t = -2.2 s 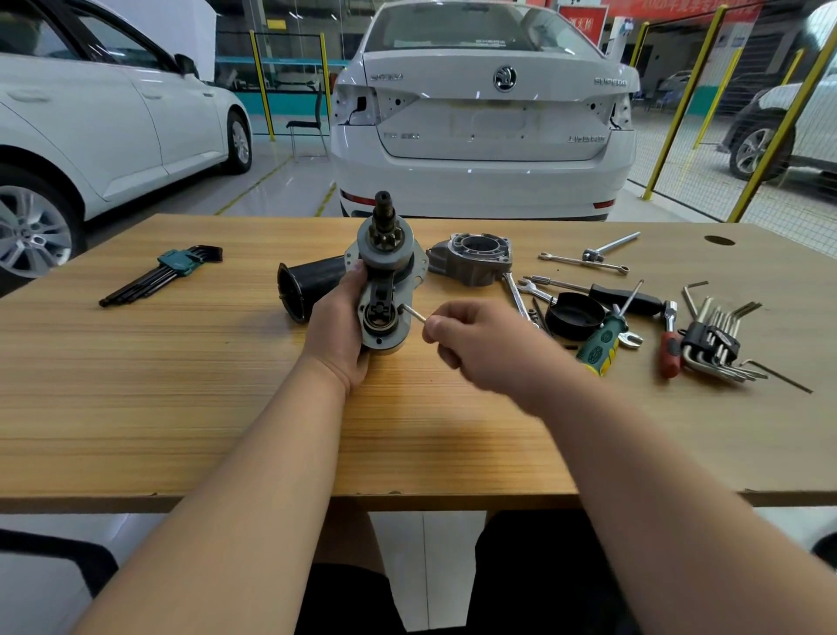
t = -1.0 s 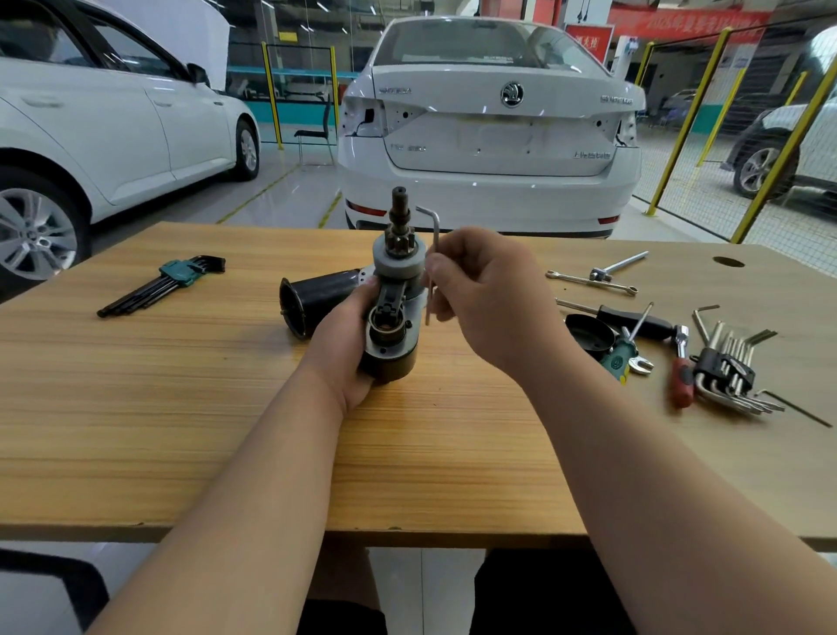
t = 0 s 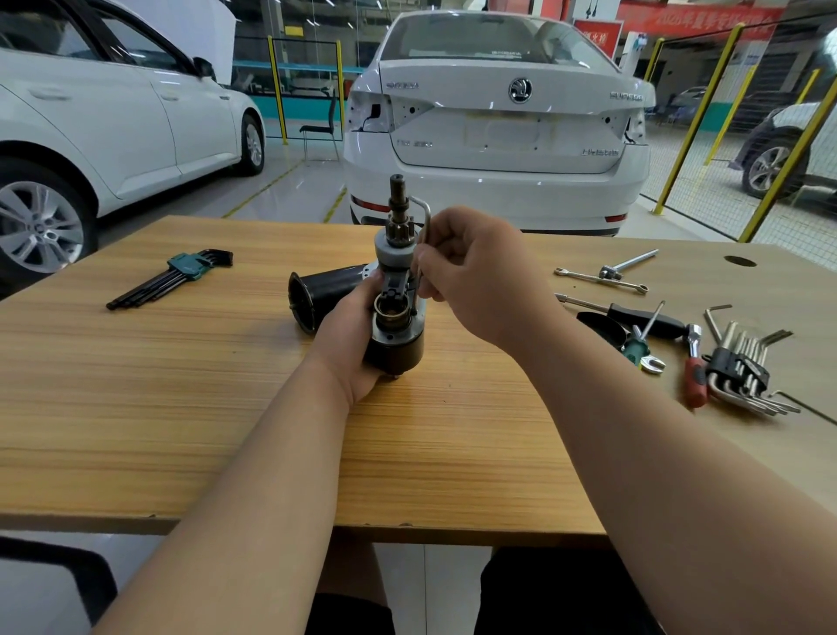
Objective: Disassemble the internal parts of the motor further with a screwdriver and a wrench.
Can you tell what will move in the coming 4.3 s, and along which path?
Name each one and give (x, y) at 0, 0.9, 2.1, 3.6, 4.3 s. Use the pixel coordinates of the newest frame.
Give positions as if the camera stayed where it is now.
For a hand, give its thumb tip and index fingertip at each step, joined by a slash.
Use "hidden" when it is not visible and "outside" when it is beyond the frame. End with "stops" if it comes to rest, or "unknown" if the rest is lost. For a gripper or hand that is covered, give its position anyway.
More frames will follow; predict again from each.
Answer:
silver L-shaped hex key: (422, 246) hidden (404, 249) hidden (426, 253)
right hand: (418, 253)/(417, 252) (422, 191)/(415, 197) (421, 201)/(405, 195) (365, 199)/(381, 239) (426, 187)/(415, 208)

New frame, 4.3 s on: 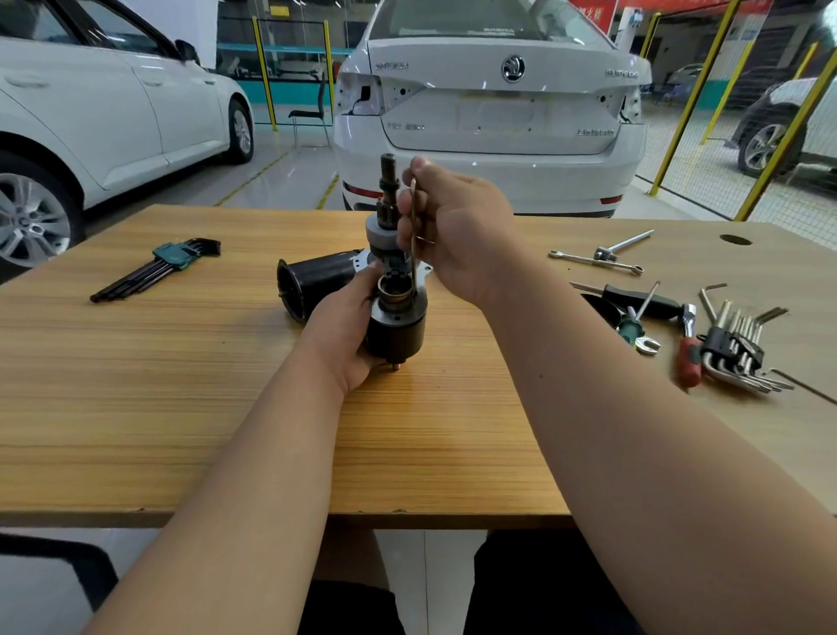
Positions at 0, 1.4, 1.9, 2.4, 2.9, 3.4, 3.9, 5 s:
silver L-shaped hex key: (415, 236) (432, 267) (444, 197) (430, 243) (431, 253) (433, 263) (434, 275) (439, 240)
pinion drive shaft assembly with plate: (385, 232) (406, 235) stops
left hand: (387, 263)/(405, 271) (417, 324)/(425, 282) (420, 318)/(424, 275) (414, 318)/(420, 277) (415, 317)/(421, 279) (414, 316)/(421, 277) (417, 316)/(423, 276) (412, 309)/(419, 281)
right hand: (413, 166)/(402, 189) (424, 165)/(403, 209) (411, 172)/(432, 187) (460, 175)/(427, 196) (423, 186)/(417, 194) (422, 166)/(411, 218) (433, 170)/(422, 194) (428, 235)/(422, 232)

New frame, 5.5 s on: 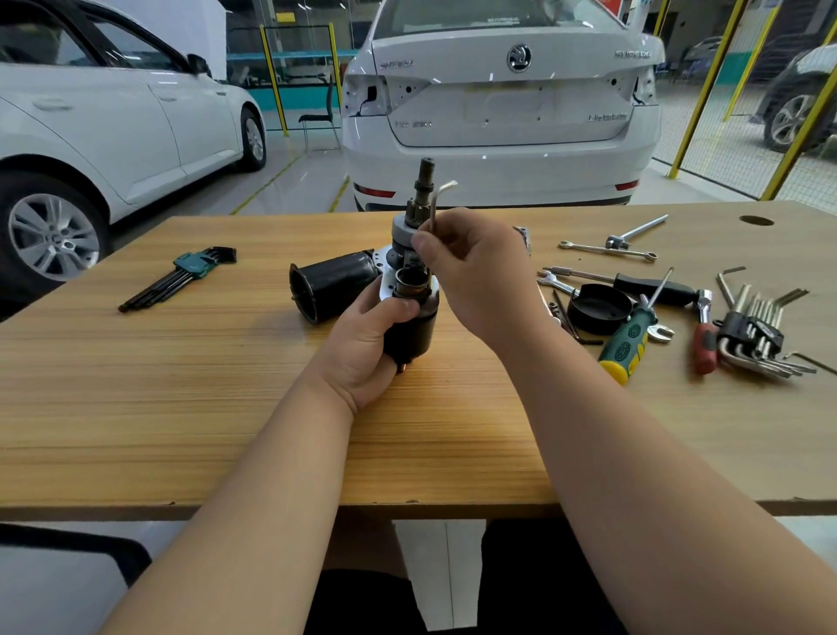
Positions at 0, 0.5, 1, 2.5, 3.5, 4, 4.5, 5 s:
silver L-shaped hex key: (434, 223) (478, 215) (452, 260) hidden hidden hidden (520, 295) (535, 307)
pinion drive shaft assembly with plate: (411, 232) (414, 236) (418, 232) (487, 272) (459, 272) (445, 266) (444, 268) (443, 293)
black cylindrical solenoid: (409, 335) (408, 335) (410, 336) (436, 337) (415, 335) stops
coil spring: (412, 283) (410, 282) (411, 284) (466, 330) (470, 357) stops
black fork lever with plunger: (412, 267) (411, 267) (414, 267) (479, 326) (490, 281) (485, 261) (481, 265) (486, 300)
left hand: (419, 307)/(427, 276) (420, 308)/(427, 279) (418, 309)/(429, 279) (464, 361)/(432, 269) (466, 213)/(463, 223) (438, 196)/(440, 215) (436, 206)/(429, 219) (469, 243)/(455, 247)
right hand: (420, 233)/(410, 239) (482, 216)/(464, 199) (427, 288)/(435, 294) (464, 293)/(472, 314) (455, 319)/(493, 259) (478, 270)/(495, 248) (477, 290)/(504, 254) (473, 307)/(487, 287)

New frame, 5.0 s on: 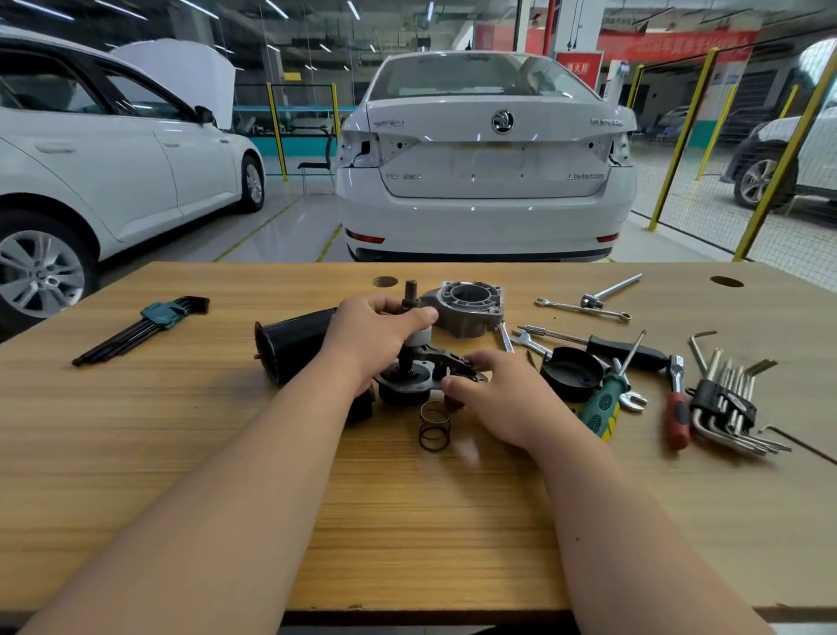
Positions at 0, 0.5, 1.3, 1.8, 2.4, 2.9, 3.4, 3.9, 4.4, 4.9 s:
silver L-shaped hex key: (503, 375) (519, 389) (484, 338) (458, 328) (474, 324) (460, 327) (449, 329) (439, 331) (438, 332) (438, 350)
pinion drive shaft assembly with plate: (411, 356) (411, 356) (402, 345) (398, 337) (401, 344) (383, 352) (383, 353) (383, 361) (373, 358) (357, 340)
black fork lever with plunger: (454, 364) (455, 371) (448, 365) (445, 362) (445, 364) (425, 362) (425, 361) (430, 352) (421, 343) (412, 342)
left hand: (437, 307)/(423, 310) (434, 383)/(414, 311) (426, 341)/(406, 315) (422, 334)/(404, 319) (421, 355)/(410, 328) (396, 388)/(385, 322) (402, 400)/(373, 313) (412, 337)/(397, 332) (402, 343)/(388, 316) (391, 324)/(376, 306)
right hand: (440, 372)/(457, 349) (497, 318)/(475, 325) (497, 314)/(477, 311) (471, 302)/(447, 307) (489, 264)/(469, 303) (411, 372)/(420, 336) (414, 363)/(412, 358) (422, 349)/(418, 345) (411, 354)/(415, 326) (405, 357)/(417, 371)

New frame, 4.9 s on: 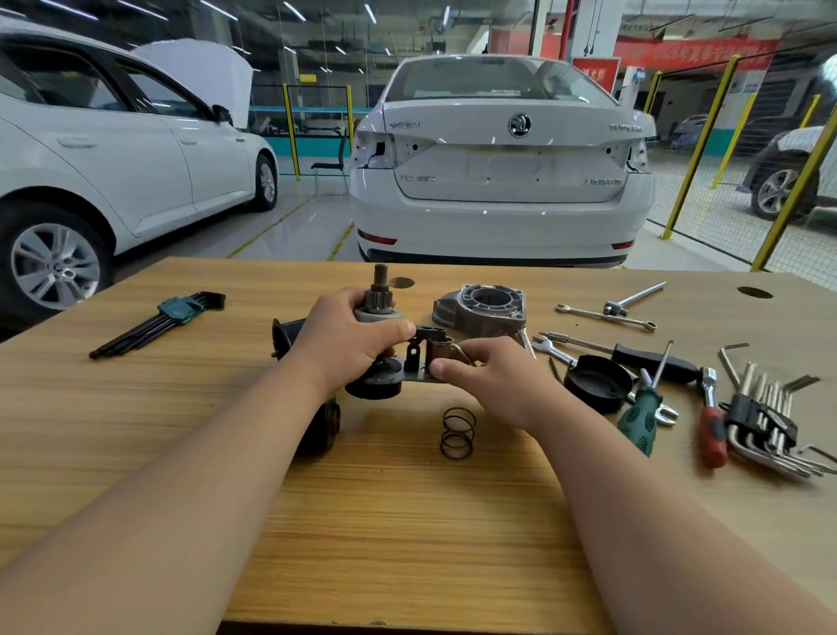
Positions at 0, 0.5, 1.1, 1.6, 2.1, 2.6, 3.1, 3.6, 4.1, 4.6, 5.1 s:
silver L-shaped hex key: (462, 354) (463, 346) (481, 335) (466, 336) (436, 348) (457, 334) (468, 332) (471, 334) (475, 336) (481, 325) (505, 344)
pinion drive shaft assembly with plate: (378, 340) (394, 359) (377, 341) (388, 353) (390, 370) (394, 368) (409, 364) (453, 346) (444, 345) (434, 349) (406, 346)
black fork lever with plunger: (434, 344) (445, 348) (435, 343) (440, 347) (439, 368) (444, 360) (456, 358) (476, 372) (474, 371) (472, 369) (500, 365)
left hand: (414, 325)/(399, 306) (435, 355)/(411, 324) (410, 330)/(393, 307) (427, 344)/(408, 315) (419, 313)/(420, 329) (406, 310)/(410, 323) (451, 339)/(420, 303) (504, 400)/(443, 309) (491, 336)/(453, 326) (463, 379)/(436, 321) (436, 406)/(386, 310)
right hand: (427, 360)/(438, 374) (448, 348)/(452, 370) (446, 343)/(444, 328) (432, 353)/(446, 364) (409, 373)/(424, 374) (429, 360)/(447, 372) (439, 353)/(450, 362) (454, 329)/(448, 339) (445, 332)/(445, 350) (465, 334)/(460, 343) (495, 359)/(500, 342)

